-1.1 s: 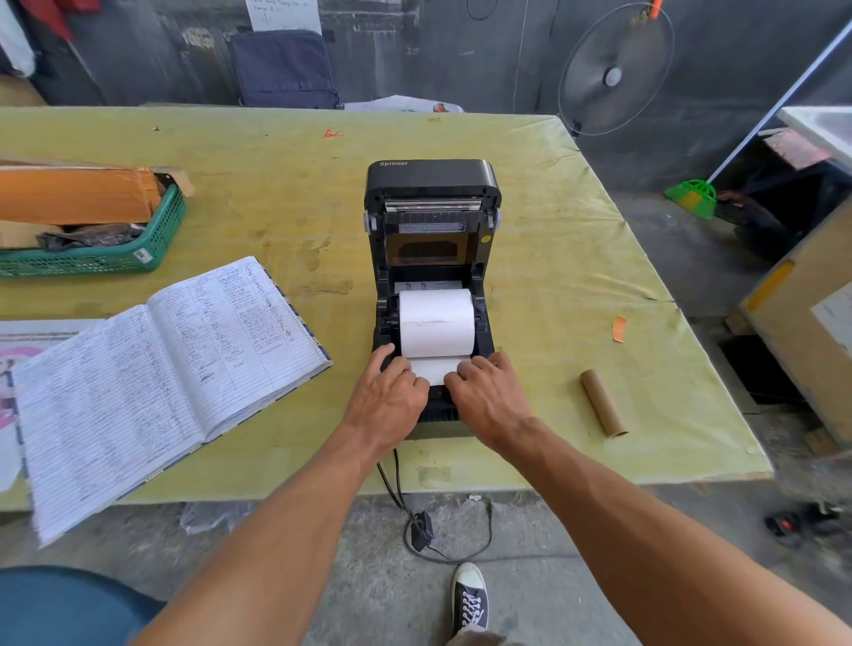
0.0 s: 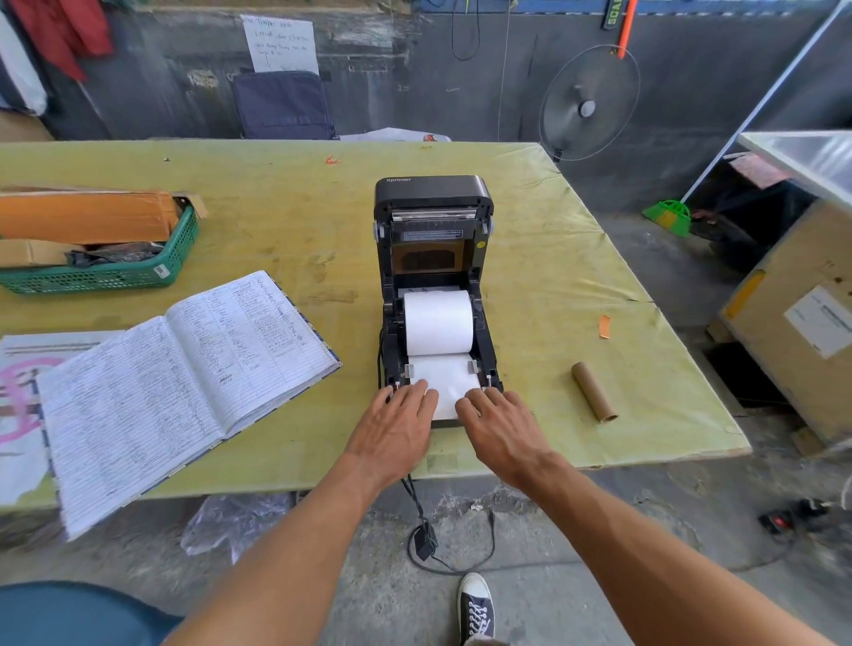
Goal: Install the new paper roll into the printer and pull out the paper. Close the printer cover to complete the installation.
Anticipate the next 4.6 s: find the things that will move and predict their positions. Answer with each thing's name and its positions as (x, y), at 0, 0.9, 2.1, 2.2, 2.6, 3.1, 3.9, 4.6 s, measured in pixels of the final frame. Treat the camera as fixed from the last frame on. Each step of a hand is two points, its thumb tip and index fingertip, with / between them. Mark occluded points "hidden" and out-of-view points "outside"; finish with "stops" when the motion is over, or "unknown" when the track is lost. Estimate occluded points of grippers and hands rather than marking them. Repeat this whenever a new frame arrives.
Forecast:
white paper roll with loose end: (439, 341) (441, 347) (440, 339) (440, 339) (436, 342) (429, 347) (455, 437) (455, 437)
black printer cover: (433, 226) (433, 226) (433, 226) (433, 226) (433, 226) (433, 226) (432, 215) (438, 249)
left hand: (419, 420)/(427, 399) (407, 422)/(430, 387) (413, 408)/(423, 406) (418, 408)/(420, 410) (412, 405)/(416, 413) (394, 359)/(401, 369) (398, 186)/(382, 221) (402, 249)/(401, 261)
right hand: (479, 421)/(470, 417) (482, 429)/(465, 401) (464, 407)/(468, 396) (462, 406)/(465, 393) (461, 400)/(462, 390) (479, 375)/(479, 385) (465, 180)/(478, 213) (481, 244)/(491, 271)

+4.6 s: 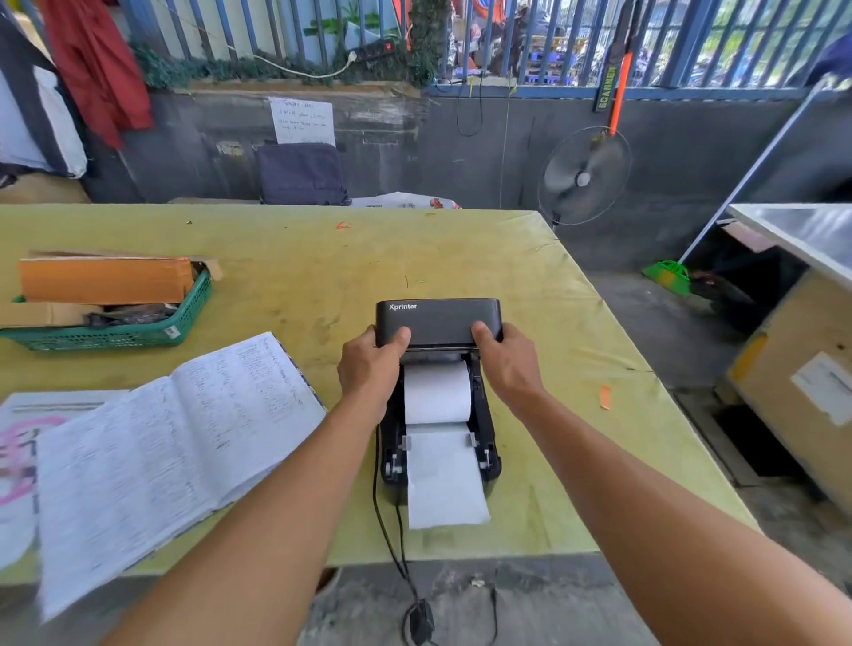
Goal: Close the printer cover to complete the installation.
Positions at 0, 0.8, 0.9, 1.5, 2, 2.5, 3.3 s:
black printer cover: (438, 325) (440, 405) stops
left hand: (403, 326)/(401, 337) (395, 441)/(381, 465) (397, 439)/(385, 459) (396, 450)/(377, 473) (399, 447)/(388, 460) (397, 449)/(385, 457) (399, 446)/(371, 445)
right hand: (479, 323)/(488, 348) (499, 426)/(496, 464) (498, 427)/(496, 464) (495, 438)/(487, 452) (494, 438)/(491, 458) (496, 440)/(487, 451) (496, 437)/(491, 445)

